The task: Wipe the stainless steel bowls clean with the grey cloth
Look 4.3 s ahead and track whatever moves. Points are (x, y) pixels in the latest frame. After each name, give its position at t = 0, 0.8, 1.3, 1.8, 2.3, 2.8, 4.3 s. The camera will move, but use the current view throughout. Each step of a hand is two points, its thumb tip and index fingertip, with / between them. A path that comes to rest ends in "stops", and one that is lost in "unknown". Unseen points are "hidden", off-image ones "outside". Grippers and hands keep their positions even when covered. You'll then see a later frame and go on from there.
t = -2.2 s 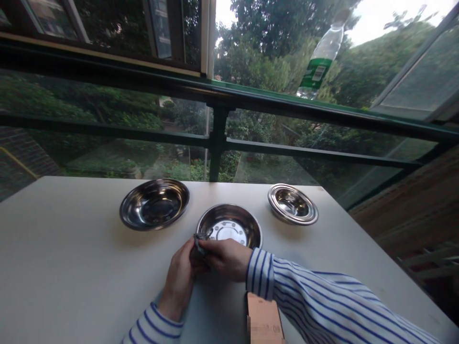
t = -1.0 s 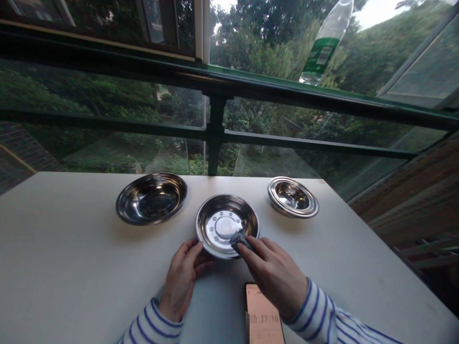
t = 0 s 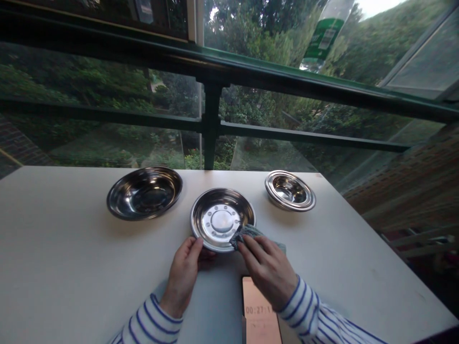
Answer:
grey cloth: (247, 237) (242, 240) (254, 224) (254, 223) (251, 210) (247, 207) (205, 196)
left hand: (207, 238)/(206, 247) (202, 234)/(202, 242) (202, 234)/(195, 220) (199, 233)/(193, 220) (199, 231)/(196, 219) (198, 230)/(196, 218) (196, 229)/(194, 217)
right hand: (244, 258)/(234, 247) (249, 258)/(236, 247) (260, 246)/(247, 234) (260, 236)/(249, 226) (261, 225)/(250, 218) (256, 218)/(247, 214) (212, 205)/(209, 207)

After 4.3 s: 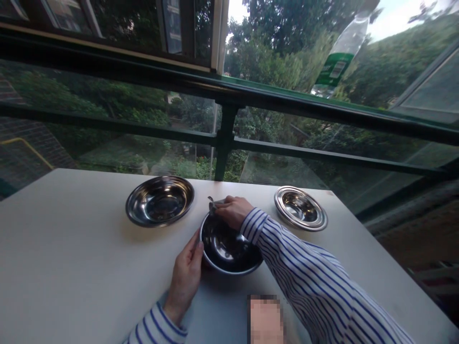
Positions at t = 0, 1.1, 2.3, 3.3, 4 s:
grey cloth: (214, 206) (231, 198) (209, 214) (219, 256) (264, 235)
left hand: (205, 240)/(203, 227) (206, 238)/(212, 230) (201, 233)/(210, 227) (201, 234)/(210, 231) (197, 234)/(201, 225)
right hand: (221, 216)/(218, 218) (235, 209)/(230, 207) (212, 232)/(205, 231) (225, 277)/(221, 276) (281, 251)/(263, 244)

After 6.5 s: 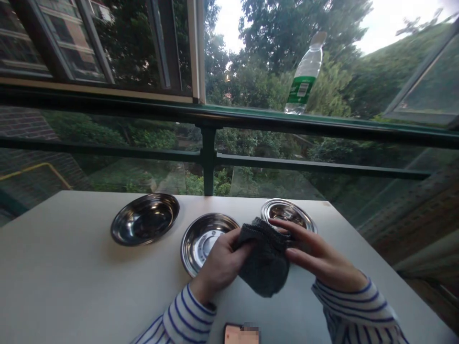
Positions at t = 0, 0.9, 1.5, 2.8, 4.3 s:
grey cloth: (263, 256) (276, 241) (272, 246) (278, 251) (256, 250)
left hand: (257, 243)/(264, 238) (254, 242)/(249, 228) (281, 276)/(257, 224) (280, 275)/(277, 247) (262, 247)/(258, 229)
right hand: (283, 253)/(268, 223) (288, 234)/(282, 223) (278, 236)/(271, 224) (280, 238)/(273, 226) (269, 264)/(260, 225)

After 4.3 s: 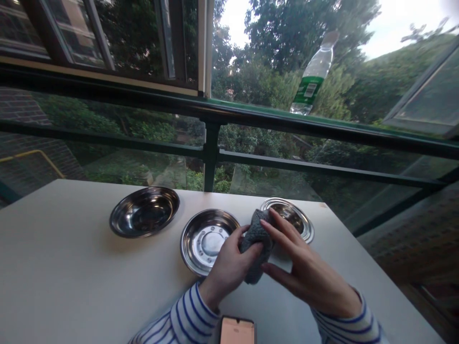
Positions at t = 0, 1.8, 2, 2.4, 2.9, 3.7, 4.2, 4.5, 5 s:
grey cloth: (256, 246) hidden (213, 235) (210, 260) (205, 253) (220, 233) (223, 237) (206, 249) (208, 240)
steel bowl with embossed base: (210, 243) (216, 242) (224, 237) (221, 244) (220, 244) (227, 239) (234, 242) (229, 243) (220, 245)
left hand: (262, 243)/(257, 226) (187, 247)/(194, 239) (188, 248)/(190, 239) (194, 249)/(198, 239) (193, 250)/(201, 241) (190, 250)/(196, 238) (184, 249)/(193, 241) (194, 251)/(206, 244) (183, 248)/(196, 242)

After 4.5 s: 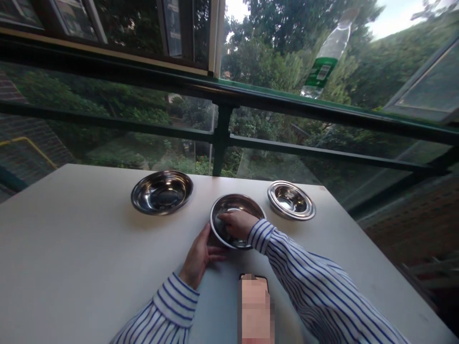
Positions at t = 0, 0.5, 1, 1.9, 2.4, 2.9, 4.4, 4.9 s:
grey cloth: (222, 225) (223, 217) (224, 233) (276, 241) (278, 259) (286, 259) stops
steel bowl with embossed base: (238, 222) (231, 223) (232, 221) (230, 211) stops
left hand: (212, 225)/(219, 221) (202, 223)/(211, 219) (202, 223)/(209, 216) (204, 226)/(210, 222) (211, 231)/(213, 227) (207, 221)/(210, 218) (259, 191)/(258, 196) unknown
right hand: (229, 227)/(219, 220) (229, 220)/(220, 217) (230, 234)/(215, 226) (281, 241)/(273, 230) (286, 260)/(276, 243) (289, 237)/(277, 224) (315, 201)/(312, 205) unknown

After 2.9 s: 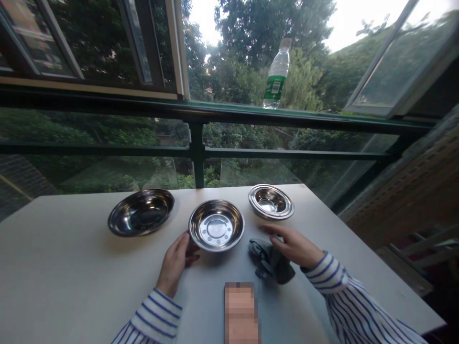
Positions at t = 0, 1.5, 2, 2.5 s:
left hand: (190, 235)/(194, 231) (239, 198)/(240, 203) unknown
right hand: (272, 239)/(260, 228) (294, 199)/(292, 204) unknown

